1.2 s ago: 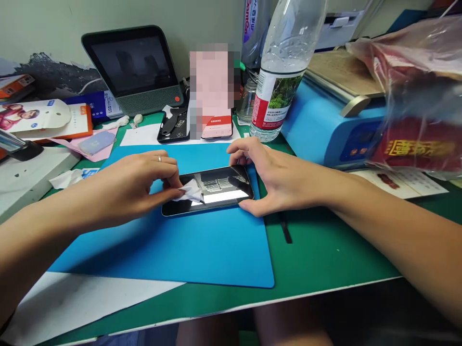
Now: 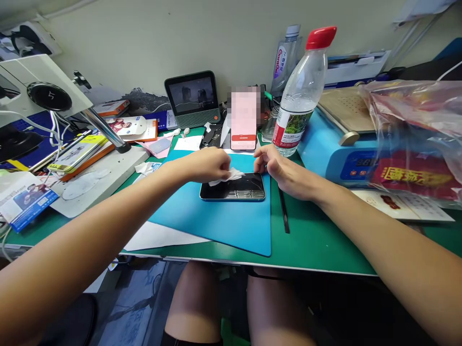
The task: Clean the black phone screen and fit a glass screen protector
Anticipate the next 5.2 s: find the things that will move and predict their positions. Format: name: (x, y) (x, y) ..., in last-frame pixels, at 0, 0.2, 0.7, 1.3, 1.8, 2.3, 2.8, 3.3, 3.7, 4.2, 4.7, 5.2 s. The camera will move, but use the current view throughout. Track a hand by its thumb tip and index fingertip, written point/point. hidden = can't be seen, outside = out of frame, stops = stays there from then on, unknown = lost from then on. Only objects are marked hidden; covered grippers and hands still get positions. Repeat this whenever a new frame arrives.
white cleaning wipe: (228, 177) (208, 177) (237, 175) (231, 175) (231, 172) (255, 186) (232, 191) (218, 192) (258, 195) (257, 173) (250, 177) (218, 172)
left hand: (227, 175)/(221, 177) (207, 176)/(198, 179) (230, 177)/(224, 180) (233, 178)/(221, 180) (227, 176)/(220, 177) (247, 188)/(241, 190) (230, 193)/(219, 196) (215, 193)/(202, 195) (252, 197)/(239, 196) (253, 177)/(244, 177) (246, 179)/(235, 180) (215, 175)/(203, 176)
right hand: (273, 159)/(254, 162) (271, 157)/(254, 162) (274, 158)/(254, 165) (260, 159)/(246, 169) (268, 151)/(249, 164) (271, 152)/(249, 166) (269, 151)/(245, 163) (265, 152)/(244, 164) (267, 153)/(246, 168) (267, 154)/(246, 171) (265, 155)/(243, 167) (266, 152)/(245, 167)

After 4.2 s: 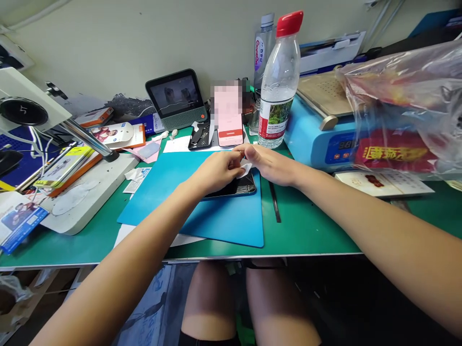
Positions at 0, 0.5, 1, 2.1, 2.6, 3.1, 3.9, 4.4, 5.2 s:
white cleaning wipe: (245, 167) (239, 172) (207, 170) (200, 171) (246, 165) (247, 175) (201, 188) (244, 177) (196, 181)
black smartphone: (228, 186) (228, 186) (228, 186) (228, 186) (228, 186) (228, 186) (223, 182) (216, 183) (213, 179)
left hand: (243, 171)/(233, 172) (236, 174)/(225, 176) (205, 173)/(193, 175) (204, 175)/(191, 174) (243, 171)/(235, 168) (243, 182)/(247, 171) (203, 214)/(205, 189) (264, 204)/(253, 176) (204, 198)/(202, 177)
right hand: (249, 146)/(234, 166) (247, 147)/(232, 162) (248, 144)/(233, 162) (250, 143)/(226, 147) (250, 145)/(228, 155) (250, 145)/(228, 151) (238, 199)/(224, 157) (249, 157)/(225, 156) (233, 197)/(231, 169)

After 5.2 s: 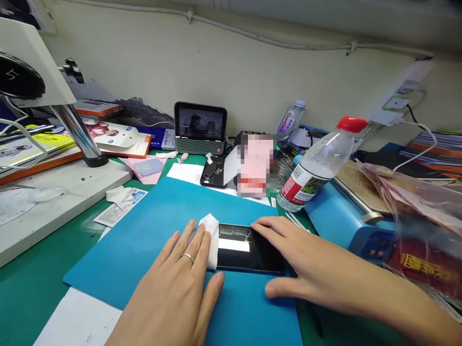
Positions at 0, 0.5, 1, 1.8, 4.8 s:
white cleaning wipe: (209, 238) (240, 250) (257, 256) hidden (232, 240)
black smartphone: (242, 249) (236, 237) (244, 245) (238, 241) (255, 244)
left hand: (221, 272)/(217, 232) (256, 304)/(246, 258) (274, 290)/(280, 262) unknown
right hand: (263, 283)/(250, 229) (257, 293)/(241, 229) (287, 235)/(241, 220) (270, 236)/(244, 231) (277, 269)/(256, 256)

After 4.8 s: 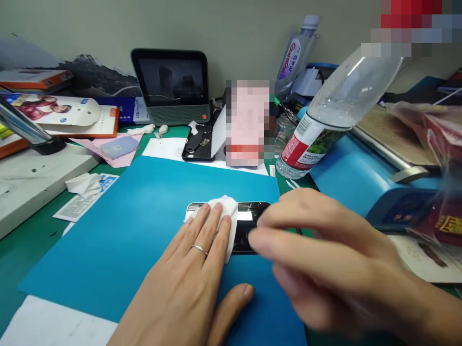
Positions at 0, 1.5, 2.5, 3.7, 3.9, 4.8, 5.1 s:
white cleaning wipe: (221, 219) (243, 224) (267, 236) (242, 237) (249, 239) (204, 226) (159, 247)
black smartphone: (242, 228) (217, 229) (219, 237) (203, 240) (202, 240) (197, 241) (196, 241)
left hand: (243, 293)/(231, 225) (205, 257)/(198, 207) (199, 248)/(195, 205) (182, 262)/(188, 209) (180, 261)/(188, 206) (170, 275)/(170, 213) (167, 277)/(172, 226)
right hand: (274, 257)/(241, 246) (244, 247)/(233, 233) (270, 227)/(264, 236) (244, 248)/(239, 230) (245, 232)/(242, 227) outside/(197, 212) outside/(154, 230)

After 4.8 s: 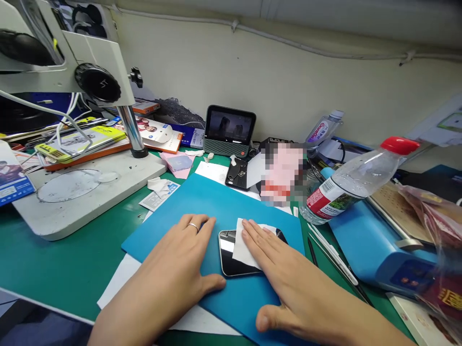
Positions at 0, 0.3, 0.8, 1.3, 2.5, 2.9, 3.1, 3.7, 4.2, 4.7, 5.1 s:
white cleaning wipe: (247, 244) (220, 249) (277, 260) (224, 231) (234, 244) (270, 262) (262, 244) (241, 270) (249, 231) (237, 272) (273, 244)
black smartphone: (247, 253) (253, 249) (256, 255) (258, 253) (260, 252) (251, 255) (249, 254) (257, 250) (247, 256) (255, 251) (254, 254)
left hand: (215, 276)/(216, 227) (217, 275)/(219, 237) (223, 276)/(222, 238) (213, 283)/(213, 216) (213, 280)/(224, 219) (222, 277)/(228, 220) (223, 277)/(228, 217) (219, 297)/(225, 219) (218, 275)/(223, 214) (216, 281)/(229, 225) (218, 274)/(229, 224)
right hand: (255, 337)/(241, 232) outside/(214, 236) (284, 343)/(273, 242) (207, 307)/(224, 218) outside/(208, 232) outside/(268, 245) (261, 316)/(262, 229) outside/(236, 256) (235, 287)/(249, 217) outside/(230, 265) (270, 305)/(272, 230)

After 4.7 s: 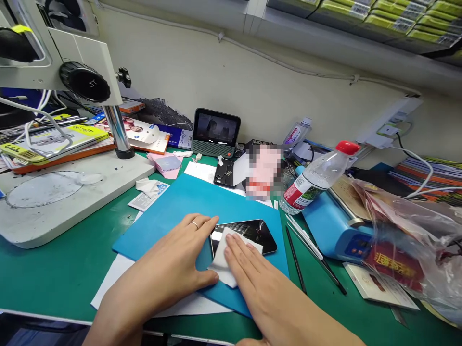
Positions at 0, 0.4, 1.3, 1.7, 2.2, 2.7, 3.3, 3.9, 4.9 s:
white cleaning wipe: (228, 257) (258, 232) (264, 248) (232, 204) (226, 203) stops
black smartphone: (243, 238) (242, 241) (240, 240) (242, 241) (222, 242) stops
left hand: (210, 267)/(220, 218) (211, 261)/(220, 217) (212, 266)/(220, 219) (218, 258)/(220, 226) (214, 255)/(213, 234) (215, 255)/(212, 234) (214, 256)/(211, 233) (215, 256)/(211, 233) (217, 259)/(214, 229)
right hand: outside/(222, 252) (256, 282)/(257, 220) (278, 261)/(255, 243) (242, 204)/(230, 197) (218, 233)/(210, 228) (219, 228)/(211, 231) (215, 230)/(210, 231) (217, 230)/(210, 230) (220, 230)/(212, 228)

